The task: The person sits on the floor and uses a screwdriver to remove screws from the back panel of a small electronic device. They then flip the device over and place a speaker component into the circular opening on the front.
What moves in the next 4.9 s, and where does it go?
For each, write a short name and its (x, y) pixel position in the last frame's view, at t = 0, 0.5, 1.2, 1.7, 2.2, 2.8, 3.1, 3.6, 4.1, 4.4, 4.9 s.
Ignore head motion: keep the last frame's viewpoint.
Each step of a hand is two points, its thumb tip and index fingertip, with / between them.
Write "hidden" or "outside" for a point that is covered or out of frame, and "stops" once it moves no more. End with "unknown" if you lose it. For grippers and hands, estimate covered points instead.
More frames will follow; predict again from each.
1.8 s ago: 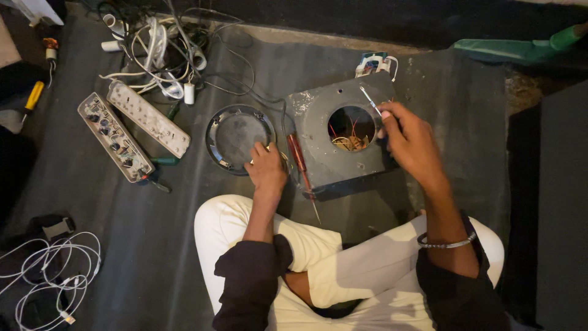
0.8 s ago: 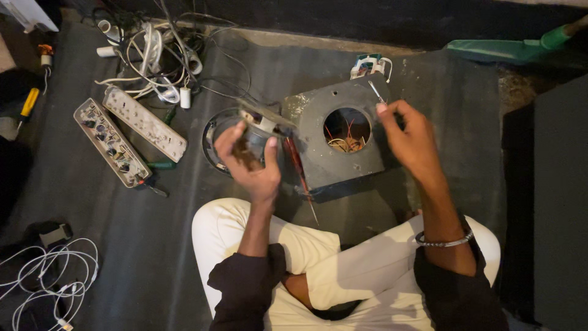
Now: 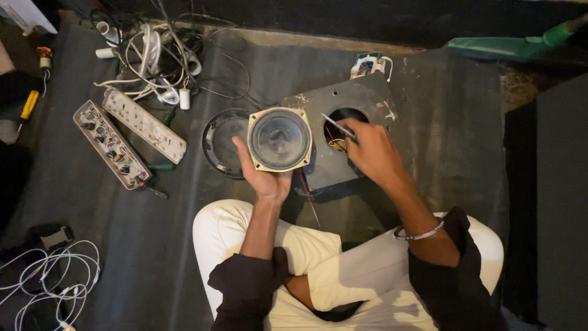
round speaker driver with metal frame: (279, 139) (286, 142) (284, 143) (286, 143) (288, 143) (287, 143) (276, 141) (242, 145) (280, 156) stops
green-handled screwdriver: (347, 132) (341, 139) (341, 144) (341, 143) (342, 144) (341, 133) (347, 124) (367, 111) (383, 104) (387, 106) (400, 106)
left hand: (235, 142)/(267, 122) (257, 145)/(273, 128) (253, 146)/(270, 127) (254, 146)/(273, 128) (257, 147)/(274, 128) (256, 146)/(275, 128) (247, 144)/(263, 127) (218, 154)/(223, 147) (264, 149)/(262, 142) (244, 145)/(240, 131) (341, 167)/(343, 149)
right hand: (346, 138)/(338, 120) (340, 150)/(334, 126) (339, 150)/(339, 142) (336, 147)/(341, 143) (338, 148)/(338, 142) (351, 141)/(354, 134) (348, 133)/(350, 130) (351, 115)/(361, 121) (371, 104)/(375, 107) (381, 110)/(387, 106) (388, 107)/(397, 98)

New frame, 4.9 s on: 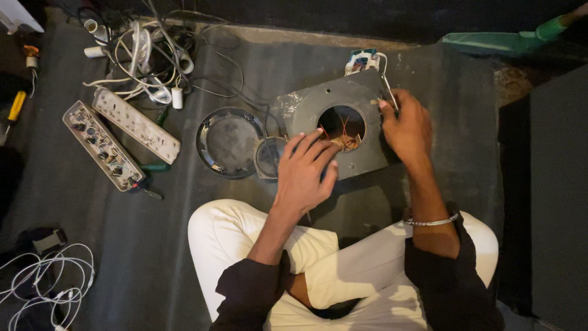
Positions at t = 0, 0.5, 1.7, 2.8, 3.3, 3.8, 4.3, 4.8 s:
green-handled screwdriver: (394, 101) (371, 97) (373, 93) (374, 97) stops
left hand: (336, 163)/(337, 145) (355, 187)/(337, 145) (329, 185)/(342, 157) (325, 170)/(334, 157) (371, 193)/(344, 154) (373, 191)/(345, 158) (334, 181)/(347, 148) (344, 178)/(355, 158)
right hand: (382, 102)/(391, 93) (351, 117)/(366, 87) (358, 118)/(369, 78) (358, 121)/(366, 95) (357, 128)/(362, 102) (357, 128)/(364, 102) (359, 123)/(365, 99) (359, 120)/(368, 98)

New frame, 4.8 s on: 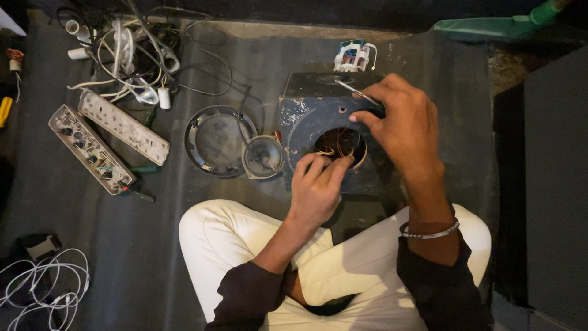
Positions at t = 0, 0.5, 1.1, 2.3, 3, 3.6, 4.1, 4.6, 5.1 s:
green-handled screwdriver: (364, 96) (360, 95) (360, 98) (369, 98) (386, 96) (383, 101) (376, 105) (373, 105) (373, 101)
left hand: (338, 176)/(348, 156) (351, 168)/(346, 142) (349, 170)/(344, 137) (345, 157)/(344, 153) (338, 175)/(353, 151) (345, 166)/(348, 153) (377, 170)/(350, 150) (374, 172)/(353, 150) (354, 163)/(345, 147)
right hand: (352, 117)/(360, 93) (351, 118)/(360, 94) (349, 125)/(359, 100) (357, 111)/(358, 93) (369, 108)/(367, 86) (363, 114)/(366, 90) (357, 124)/(361, 98) (355, 122)/(363, 95) (357, 119)/(362, 88)

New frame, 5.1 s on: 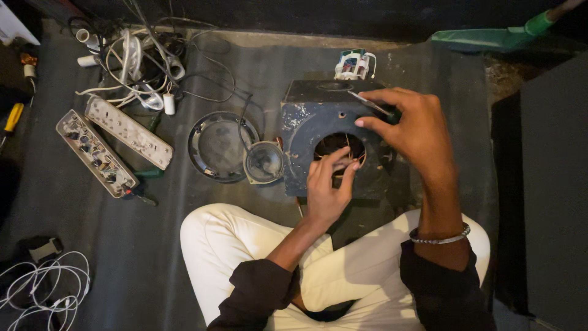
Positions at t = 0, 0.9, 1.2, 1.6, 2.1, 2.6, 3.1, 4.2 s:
left hand: (356, 166)/(347, 150) (344, 163)/(346, 147) (346, 161)/(344, 153) (349, 163)/(348, 152) (347, 163)/(348, 147) (345, 177)/(353, 161) (344, 175)/(354, 159) (363, 187)/(350, 153)
right hand: (358, 123)/(364, 93) (359, 123)/(367, 87) (360, 123)/(367, 88) (360, 123)/(368, 91) (356, 120)/(363, 87) (357, 120)/(364, 91) (359, 118)/(364, 89) (367, 106)/(364, 94)

